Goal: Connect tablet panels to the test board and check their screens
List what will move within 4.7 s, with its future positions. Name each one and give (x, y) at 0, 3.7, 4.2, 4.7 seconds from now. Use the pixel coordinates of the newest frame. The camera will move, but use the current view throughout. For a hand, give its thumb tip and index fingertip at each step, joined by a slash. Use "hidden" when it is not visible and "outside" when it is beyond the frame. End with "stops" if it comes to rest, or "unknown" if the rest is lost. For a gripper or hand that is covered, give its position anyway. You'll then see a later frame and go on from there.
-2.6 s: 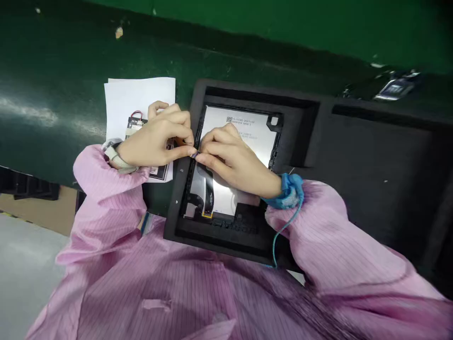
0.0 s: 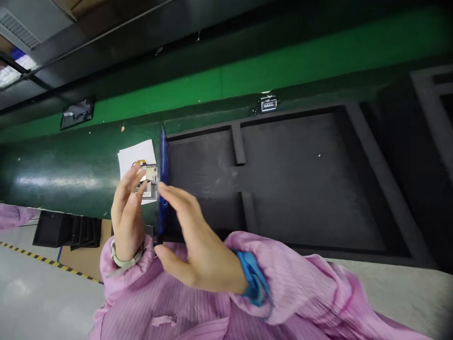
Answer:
tablet display panel: (163, 179) hidden hidden (177, 175)
clear protective film: hidden hidden (217, 214) (182, 203)

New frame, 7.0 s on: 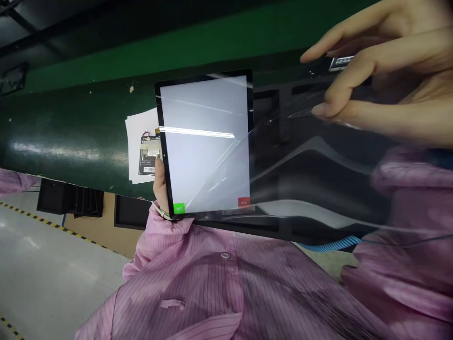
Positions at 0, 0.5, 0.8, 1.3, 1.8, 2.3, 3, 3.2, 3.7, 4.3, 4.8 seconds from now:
tablet display panel: (206, 145) (209, 140) (211, 139) (207, 145) (204, 151) (227, 148) (239, 152) (237, 152) (238, 158) (228, 163) (222, 168)
clear protective film: hidden hidden hidden (220, 135) (202, 138) hidden hidden hidden hidden hidden hidden
left hand: (156, 158)/(173, 145) (160, 159)/(176, 151) (160, 162)/(174, 153) (156, 160)/(182, 152) (163, 156)/(182, 147) (225, 152)/(219, 117) (167, 175)/(177, 163) (161, 173)/(165, 160) (164, 175)/(170, 160) (166, 146)/(172, 145) (174, 151)/(173, 155)

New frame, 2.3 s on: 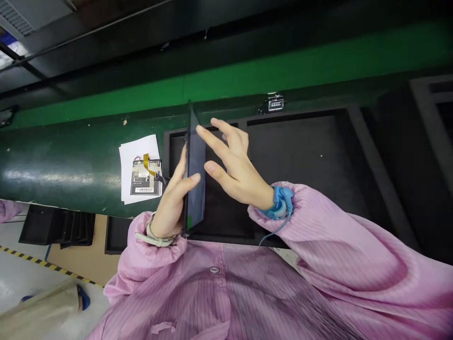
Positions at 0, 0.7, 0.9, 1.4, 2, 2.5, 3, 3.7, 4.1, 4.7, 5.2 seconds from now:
tablet display panel: (194, 170) (202, 172) (200, 173) (201, 177) (207, 181) (201, 185) stops
black foam tray: (262, 170) (262, 170) (262, 170) (262, 170) (262, 170) (262, 170) (262, 170) (251, 182) (254, 205) (249, 161) (242, 203)
left hand: (196, 173)/(191, 147) (156, 194)/(164, 182) (152, 192)/(156, 181) (155, 195)/(161, 181) (157, 169)/(162, 168) (163, 173)/(163, 177) (163, 173)/(165, 177) (171, 215)/(167, 198) unknown
right hand: (205, 165)/(196, 132) (217, 166)/(204, 137) (214, 168)/(203, 137) (211, 169)/(209, 139) (235, 178)/(235, 150) (172, 178)/(171, 179) (169, 176)/(170, 180) (254, 233)/(266, 223) (284, 274)/(266, 265) (288, 266)/(294, 229) (232, 212)/(227, 177)

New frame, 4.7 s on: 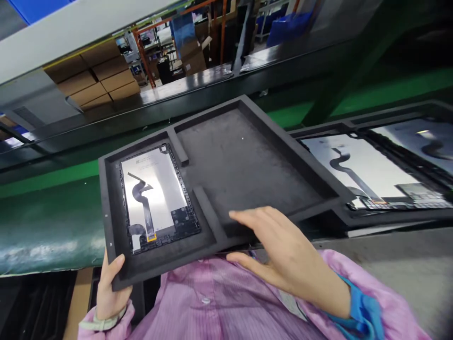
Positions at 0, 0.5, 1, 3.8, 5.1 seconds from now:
tablet display panel: (157, 198) (157, 198) (160, 240) (141, 145) (141, 145)
black foam tray: (202, 187) (210, 217) (210, 240) (113, 317) hidden
black foam tray: (393, 165) (393, 165) (393, 165) hidden (378, 161)
left hand: (123, 252)/(115, 233) (132, 275)/(124, 253) (151, 293)/(142, 270) outside (247, 185)/(244, 175)
right hand: (229, 242)/(228, 219) (202, 225)/(197, 203) (191, 234)/(193, 225) (215, 234)/(217, 230) (296, 207)/(300, 202)

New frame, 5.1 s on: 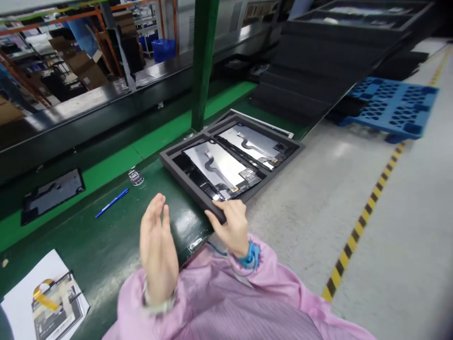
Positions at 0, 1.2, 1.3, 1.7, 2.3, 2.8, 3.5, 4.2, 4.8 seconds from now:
test board with yellow flex cable: (57, 307) (57, 307) (57, 307) (57, 307) (65, 313) (65, 310) (62, 310) (56, 319) (56, 319)
black foam tray: (232, 159) (165, 249) (166, 247) (166, 231) (164, 234) (164, 234) (164, 234) (171, 233) (175, 232)
tablet display panel: (216, 170) (140, 273) (140, 270) (141, 249) (143, 252) (143, 252) (143, 252) (145, 253) (149, 250)
tablet display panel: (253, 144) (189, 225) (185, 224) (177, 217) (175, 221) (175, 221) (175, 221) (182, 219) (186, 220)
right hand: (208, 210)/(209, 204) (225, 236)/(224, 227) (222, 234)/(223, 229) (221, 237)/(242, 250) (144, 197)/(140, 188) (141, 182)/(135, 177) (142, 179)/(138, 170) (156, 183)/(159, 180) (159, 181)/(161, 178)

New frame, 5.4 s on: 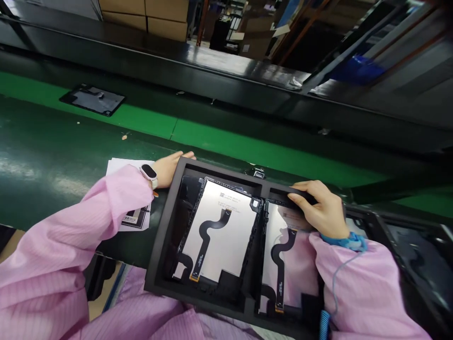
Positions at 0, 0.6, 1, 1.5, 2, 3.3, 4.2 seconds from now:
black foam tray: (256, 250) (248, 251) (243, 283) (233, 244) (234, 241) (245, 241) (245, 241)
tablet display panel: (219, 238) (213, 241) (207, 267) (200, 232) (204, 232) (213, 229) (213, 229)
tablet display panel: (292, 263) (286, 262) (282, 294) (267, 256) (261, 261) (278, 253) (278, 253)
blue marker pen: hidden (232, 177) (232, 177) (238, 180) (242, 171) (252, 313) (360, 335)
right hand: (289, 192)/(291, 192) (275, 194)/(276, 194) (268, 210)/(266, 212) (240, 178)/(235, 172) (226, 167)/(224, 166) (216, 287)/(217, 287) (299, 291)/(305, 295)

